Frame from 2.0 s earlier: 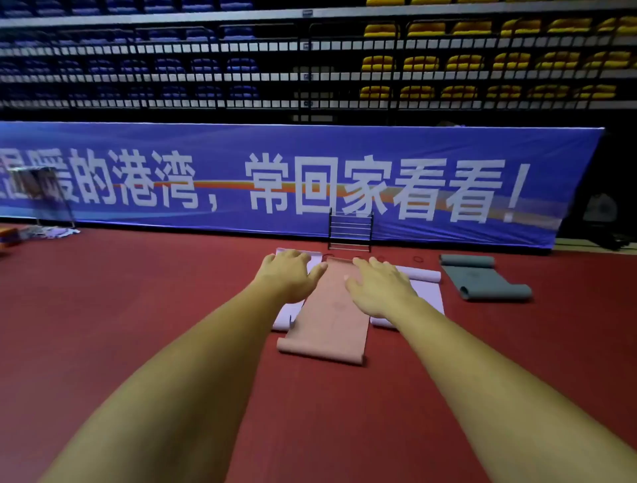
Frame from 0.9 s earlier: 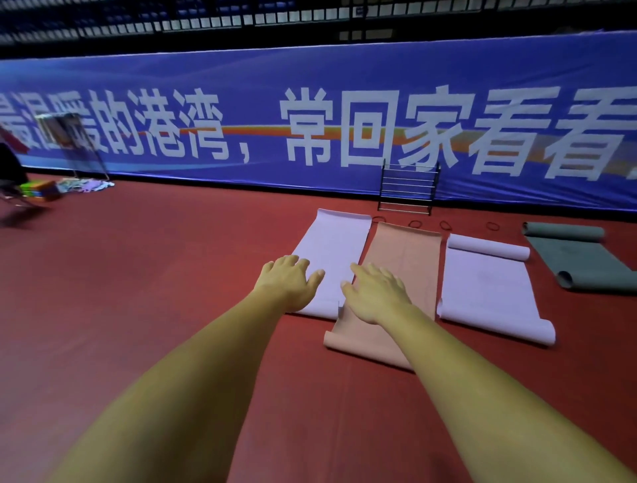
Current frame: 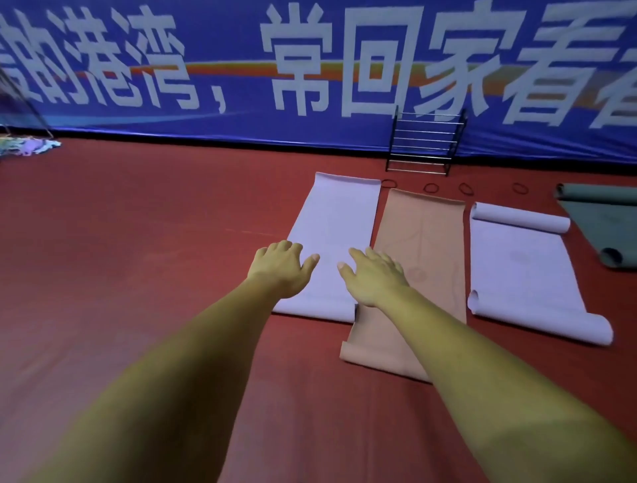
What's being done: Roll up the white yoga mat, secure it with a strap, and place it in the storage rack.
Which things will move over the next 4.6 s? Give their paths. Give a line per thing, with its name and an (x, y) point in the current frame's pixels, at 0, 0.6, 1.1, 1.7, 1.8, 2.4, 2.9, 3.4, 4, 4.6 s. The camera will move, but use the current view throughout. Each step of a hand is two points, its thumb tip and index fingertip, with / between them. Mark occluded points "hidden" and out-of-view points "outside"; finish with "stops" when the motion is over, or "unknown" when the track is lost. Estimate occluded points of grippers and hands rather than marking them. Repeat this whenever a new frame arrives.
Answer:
pale lavender-white yoga mat: (331, 239) (331, 239) (331, 239) (331, 239) (331, 239) (317, 267) (317, 272) (315, 279) (313, 288) (314, 286)
left hand: (313, 255)/(297, 254) (297, 209)/(289, 205) (288, 243)/(283, 240) (286, 289)/(282, 284) (288, 293)/(285, 287) (297, 303)/(294, 296) (295, 305)/(293, 301) (293, 317)/(292, 311) (292, 325)/(289, 323) (295, 320)/(288, 321)
right hand: (343, 262)/(352, 247) (317, 220)/(325, 216) (301, 252)/(308, 249) (296, 292)/(302, 287) (298, 295)/(304, 290) (306, 303)/(311, 302) (305, 308)/(311, 305) (303, 319)/(310, 316) (299, 331)/(308, 328) (299, 323)/(311, 323)

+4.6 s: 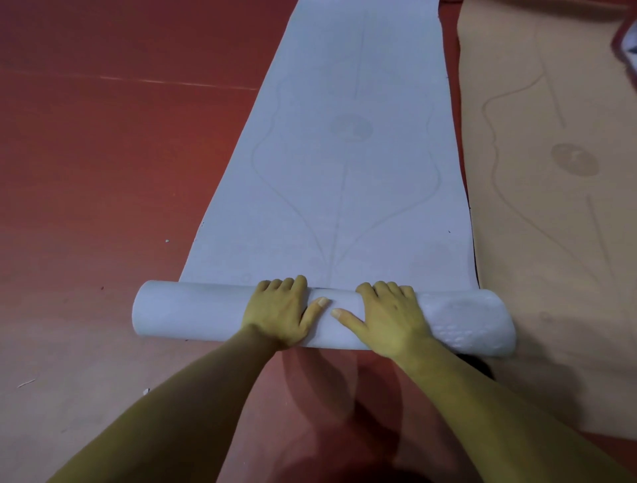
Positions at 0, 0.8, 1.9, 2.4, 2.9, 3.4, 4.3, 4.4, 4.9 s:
pale lavender-white yoga mat: (343, 194) (335, 212) (334, 274) (322, 298) (321, 293) (323, 281) (324, 274) stops
left hand: (320, 296)/(296, 296) (300, 326)/(274, 336) (297, 434)/(283, 423) (292, 469)/(278, 443) (292, 438)/(274, 424) (295, 398)/(281, 398) (304, 395)/(293, 392) (303, 401)/(294, 392) (311, 386)/(293, 380)
right hand: (338, 308)/(366, 299) (323, 369)/(363, 360) (341, 449)/(353, 428) (341, 456)/(343, 447) (330, 438)/(348, 437) (331, 406)/(349, 413) (329, 388)/(345, 393) (329, 385)/(346, 391) (330, 412)/(338, 392)

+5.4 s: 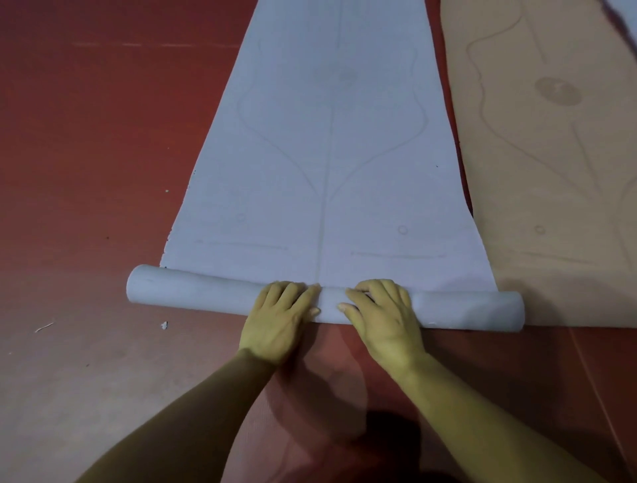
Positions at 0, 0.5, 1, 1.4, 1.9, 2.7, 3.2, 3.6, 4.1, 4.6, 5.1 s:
pale lavender-white yoga mat: (328, 184) (327, 176) (326, 169) (324, 159) (316, 135) (331, 130) (331, 124) (331, 120) (336, 117) (338, 116) (340, 104)
left hand: (314, 304)/(310, 282) (314, 291)/(308, 271) (314, 271)/(306, 263) (319, 270)/(310, 258) (318, 263)/(310, 259) (322, 223)/(307, 230) (320, 234)/(309, 219) (321, 214)/(308, 212) (320, 198)/(310, 204) (329, 204)/(316, 194) (330, 173)/(319, 178)
right hand: (345, 303)/(351, 291) (344, 292)/(350, 278) (345, 297)/(357, 278) (344, 272)/(352, 259) (341, 269)/(346, 252) (343, 245)/(350, 246) (344, 229)/(348, 227) (342, 225)/(350, 220) (351, 211)/(356, 208) (352, 198)/(355, 202) (350, 191)/(359, 187)

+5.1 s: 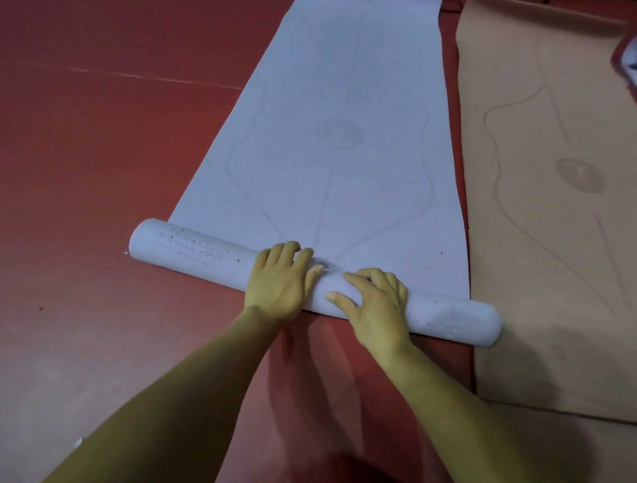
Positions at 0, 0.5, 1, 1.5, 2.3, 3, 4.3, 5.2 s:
pale lavender-white yoga mat: (333, 184) (343, 177) (347, 165) (331, 154) (319, 142) (332, 133) (346, 118) (349, 112)
left hand: (313, 263)/(301, 261) (321, 256)/(307, 253) (324, 259)/(315, 245) (327, 256)/(315, 243) (327, 235)/(312, 234) (337, 218)/(316, 215) (351, 205)/(334, 186) (359, 188)/(337, 177)
right hand: (334, 290)/(346, 279) (339, 283)/(349, 270) (345, 259)/(355, 258) (345, 268)/(360, 256) (348, 265)/(366, 249) (368, 234)/(389, 231) (366, 201)/(380, 200) (396, 191)/(414, 192)

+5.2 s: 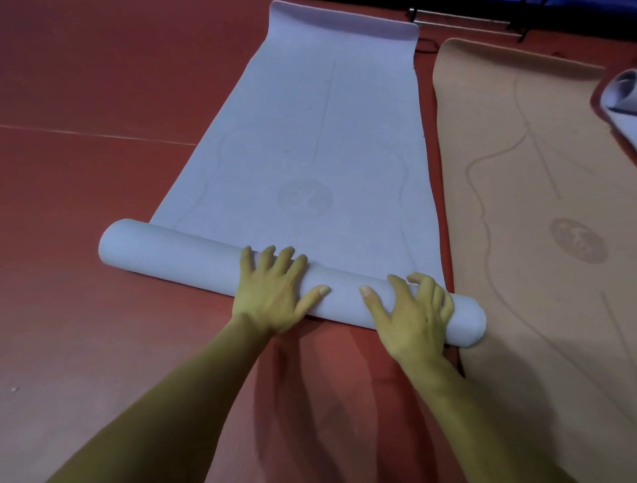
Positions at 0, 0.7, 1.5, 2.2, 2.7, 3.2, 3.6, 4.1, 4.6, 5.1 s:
pale lavender-white yoga mat: (309, 191) (319, 177) (313, 158) (297, 145) (305, 143) (317, 139) (324, 131) (327, 128) (327, 125) (328, 121)
left hand: (322, 286)/(298, 264) (345, 258)/(317, 239) (351, 248)/(327, 227) (338, 243)/(326, 224) (344, 219)/(326, 212) (350, 222)/(323, 208) (355, 208)/(327, 199) (357, 207)/(330, 197) (354, 195)/(331, 186) (355, 190)/(333, 184)
right hand: (369, 289)/(392, 281) (369, 270)/(377, 263) (365, 257)/(375, 251) (360, 251)/(374, 247) (363, 237)/(375, 232) (370, 213)/(377, 222) (376, 206)/(382, 216) (377, 204)/(388, 214) (372, 201)/(384, 201) (374, 188)/(382, 195)

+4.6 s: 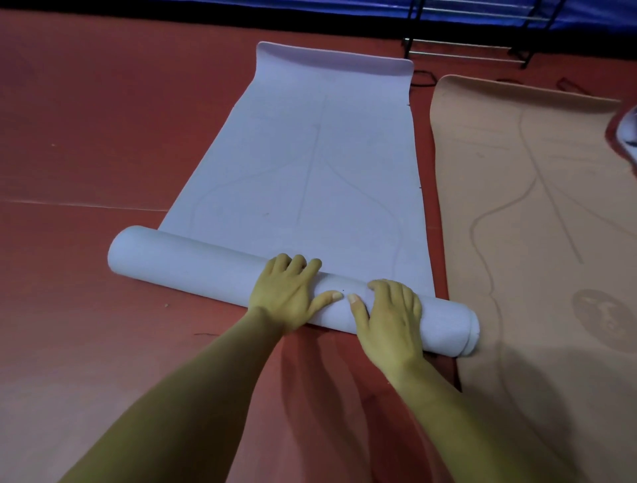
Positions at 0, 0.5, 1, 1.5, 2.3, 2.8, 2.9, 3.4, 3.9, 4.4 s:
pale lavender-white yoga mat: (303, 204) (304, 198) (306, 192) (309, 186) (314, 180) (322, 172) (321, 169) (313, 159) (298, 146) (310, 146)
left hand: (335, 289)/(310, 270) (337, 281)/(313, 266) (337, 270)/(316, 258) (333, 254)/(319, 252) (340, 244)/(323, 239) (342, 233)/(326, 229) (343, 228)/(326, 227) (322, 224)/(309, 215) (321, 205)/(310, 206) (326, 194)/(309, 188)
right hand: (356, 296)/(372, 288) (359, 277)/(370, 279) (363, 274)/(377, 273) (367, 265)/(381, 261) (364, 252)/(386, 244) (370, 237)/(381, 240) (364, 242)/(381, 236) (359, 230)/(377, 234) (359, 225)/(374, 221) (362, 201)/(381, 203)

